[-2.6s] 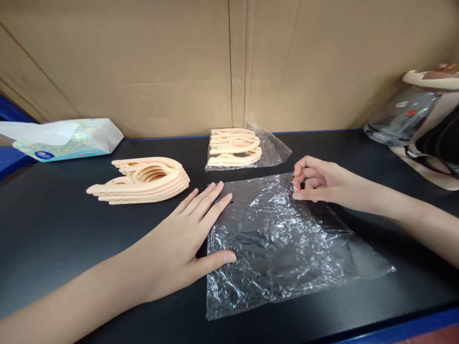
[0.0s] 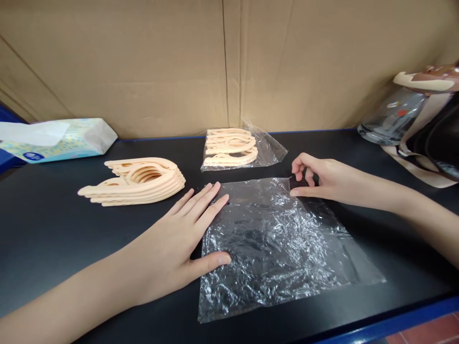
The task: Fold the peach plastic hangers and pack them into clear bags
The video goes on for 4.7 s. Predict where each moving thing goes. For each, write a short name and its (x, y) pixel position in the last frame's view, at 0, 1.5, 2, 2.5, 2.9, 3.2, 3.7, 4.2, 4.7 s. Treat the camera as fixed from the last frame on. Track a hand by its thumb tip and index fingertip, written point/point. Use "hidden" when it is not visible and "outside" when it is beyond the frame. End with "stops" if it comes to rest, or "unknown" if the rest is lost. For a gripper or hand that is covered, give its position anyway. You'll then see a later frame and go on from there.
right hand: (288, 191)/(297, 177) (283, 198)/(298, 176) (281, 181)/(300, 169) (282, 183)/(302, 170) (285, 182)/(287, 186) (287, 193)/(283, 187) (295, 211)/(282, 193) (310, 239)/(282, 195) (316, 240)/(285, 183)

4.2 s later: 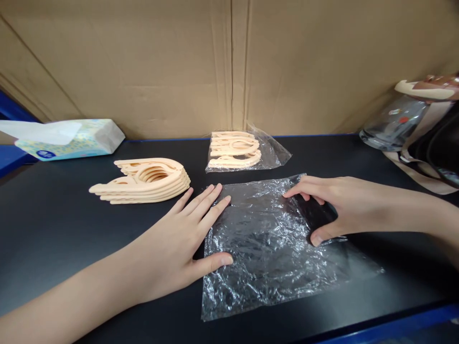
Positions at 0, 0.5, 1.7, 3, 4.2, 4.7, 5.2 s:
folded peach plastic hanger: (143, 174) (143, 174) (143, 174) (243, 208) (251, 203) (252, 206) (252, 207)
left hand: (229, 258)/(233, 200) (228, 257)/(234, 199) (141, 194)/(139, 149) (246, 241)/(230, 182) (229, 225)/(232, 195) (231, 229)/(228, 186) (229, 227)/(225, 191)
right hand: (312, 240)/(284, 197) (317, 242)/(287, 186) (293, 205)/(280, 182) (283, 205)/(282, 216) (278, 197)/(276, 213) (278, 201)/(287, 217) (280, 206)/(274, 184)

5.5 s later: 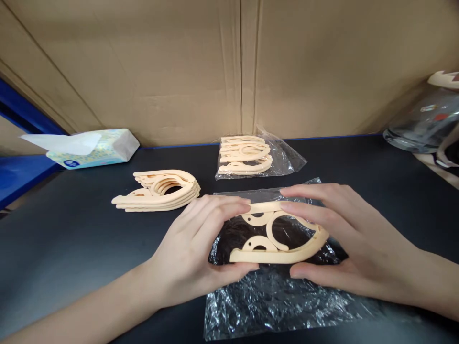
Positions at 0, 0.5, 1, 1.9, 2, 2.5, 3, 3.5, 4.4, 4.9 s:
clear plastic bag: (283, 269) (283, 269) (283, 269) (282, 258) (282, 258) (283, 255) stops
folded peach plastic hanger: (278, 233) (278, 238) (318, 190) (346, 206) (338, 205) (323, 206) (313, 211) (308, 209) (282, 211) (266, 210)
left hand: (255, 257)/(249, 210) (260, 261)/(255, 215) (222, 224)/(240, 198) (214, 216)/(229, 200) (215, 215)/(229, 201) (216, 215)/(230, 201) (216, 215)/(230, 202) (214, 222)/(231, 205) (213, 221)/(221, 199) (214, 219)/(223, 197)
right hand: (292, 254)/(281, 211) (285, 257)/(270, 219) (317, 208)/(306, 165) (350, 216)/(326, 178) (343, 218)/(321, 180) (329, 222)/(312, 181) (318, 226)/(301, 189) (331, 219)/(310, 182) (310, 220)/(291, 185) (298, 209)/(290, 186)

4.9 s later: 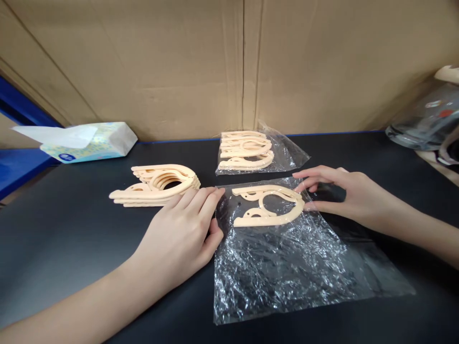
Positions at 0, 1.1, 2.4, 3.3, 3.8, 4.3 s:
folded peach plastic hanger: (268, 205) (261, 209) (256, 209) (256, 212) (254, 210) (253, 210)
left hand: (215, 214)/(224, 192) (234, 227)/(236, 191) (232, 227)/(239, 185) (239, 234)/(241, 186) stops
right hand: (301, 204)/(292, 181) (297, 204)/(292, 187) (300, 207)/(287, 186) (296, 216)/(281, 188) (290, 211)/(282, 188) (289, 210)/(281, 188)

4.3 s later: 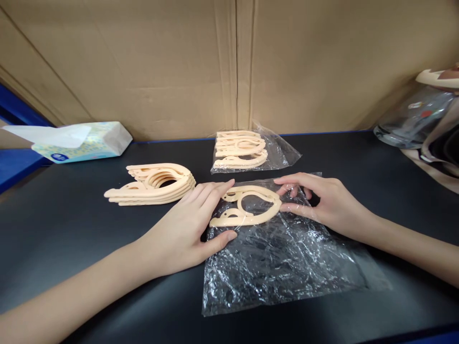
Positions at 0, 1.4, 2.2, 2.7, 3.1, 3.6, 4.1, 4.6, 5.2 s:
folded peach plastic hanger: (151, 181) (151, 181) (151, 181) (152, 181) (169, 179) (259, 222) (276, 216) (346, 176) (349, 200)
left hand: (234, 230)/(237, 183) (180, 198)/(177, 131) (148, 190)/(148, 151) (153, 193)/(150, 162) (175, 199)/(170, 157) (247, 241)/(246, 198) (255, 246)/(250, 194) (218, 225)/(232, 232) (221, 226)/(236, 226)
right hand: (280, 206)/(273, 185) (313, 182)/(293, 176) (308, 187)/(292, 183) (310, 185)/(294, 182) (310, 184)/(295, 182) (283, 242)/(279, 203) (289, 231)/(275, 196) (347, 184)/(332, 150) (354, 212)/(331, 175)

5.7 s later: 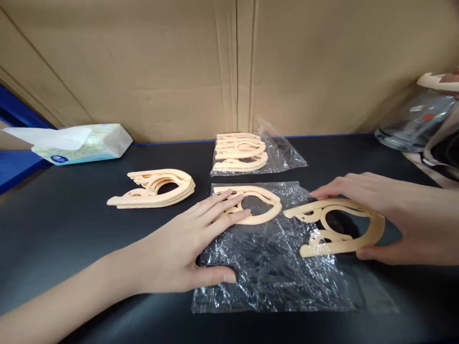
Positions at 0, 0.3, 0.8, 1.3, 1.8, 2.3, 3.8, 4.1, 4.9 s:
folded peach plastic hanger: (334, 227) (323, 234) (311, 239) (287, 249) (272, 251) (257, 251) (249, 251) stops
left hand: (234, 276)/(251, 215) (238, 283)/(247, 210) (239, 299)/(245, 208) (243, 298)/(246, 209) (237, 291)/(242, 197) (235, 291)/(239, 198) (225, 306)/(228, 184) (216, 298)/(218, 175) (137, 204)/(146, 169)
right hand: (348, 236)/(314, 199) (338, 251)/(304, 207) (343, 259)/(298, 198) (323, 260)/(286, 199) (316, 244)/(281, 201) (301, 247)/(273, 201) (295, 243)/(272, 198) (299, 233)/(276, 190) (305, 191)/(290, 169)

